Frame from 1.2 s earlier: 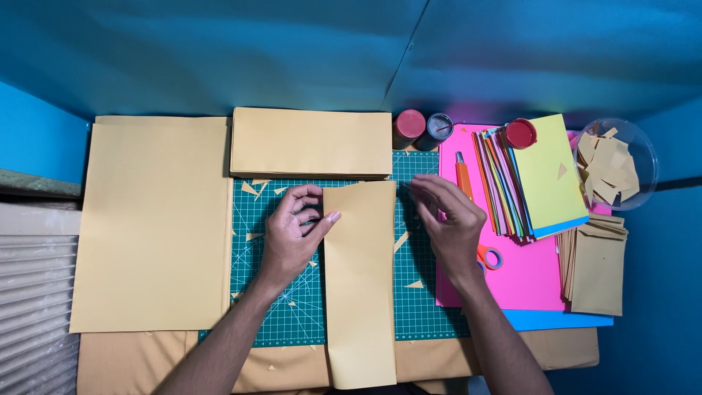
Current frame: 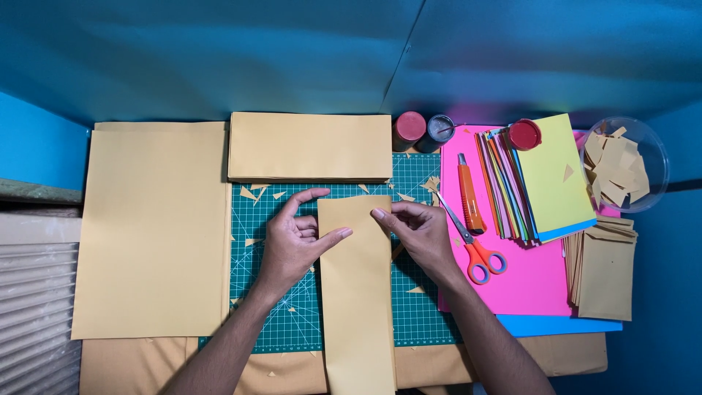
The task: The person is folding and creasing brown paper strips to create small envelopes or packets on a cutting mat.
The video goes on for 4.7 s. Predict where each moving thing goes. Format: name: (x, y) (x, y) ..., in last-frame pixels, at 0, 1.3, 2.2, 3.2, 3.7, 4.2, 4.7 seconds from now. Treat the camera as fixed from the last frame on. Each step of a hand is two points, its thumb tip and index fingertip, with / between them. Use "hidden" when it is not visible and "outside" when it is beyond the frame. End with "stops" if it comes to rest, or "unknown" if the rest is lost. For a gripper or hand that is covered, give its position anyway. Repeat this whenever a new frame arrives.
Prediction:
folded brown paper strip: (358, 296) (363, 286) (383, 266) (385, 238) (399, 215) (407, 199) (411, 198)
left hand: (346, 236)/(326, 190) (347, 245)/(344, 239) (355, 270)/(352, 261) (326, 271)/(326, 259) (321, 256)/(323, 250) (306, 234)/(309, 228) (304, 236)/(302, 235)
right hand: (376, 215)/(373, 211) (390, 202)/(388, 205) (418, 185)/(414, 191) (446, 176)/(441, 184) (476, 175)/(468, 182) (491, 170)/(480, 176) (498, 169)/(486, 176)

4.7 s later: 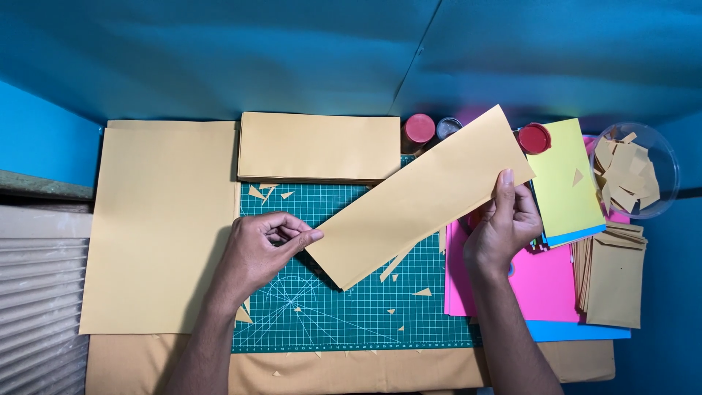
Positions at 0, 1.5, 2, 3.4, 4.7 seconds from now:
folded brown paper strip: (420, 200) (344, 225) (340, 225) (348, 234) (346, 244)
left hand: (313, 235)/(311, 235) (249, 238)/(234, 192) (251, 238)/(231, 192) (320, 248)/(296, 199) (362, 247)/(357, 196)
right hand: (508, 173)/(495, 179) (440, 238)/(443, 223) (438, 238)/(439, 224) (407, 241)/(418, 206) (407, 243)/(420, 194)

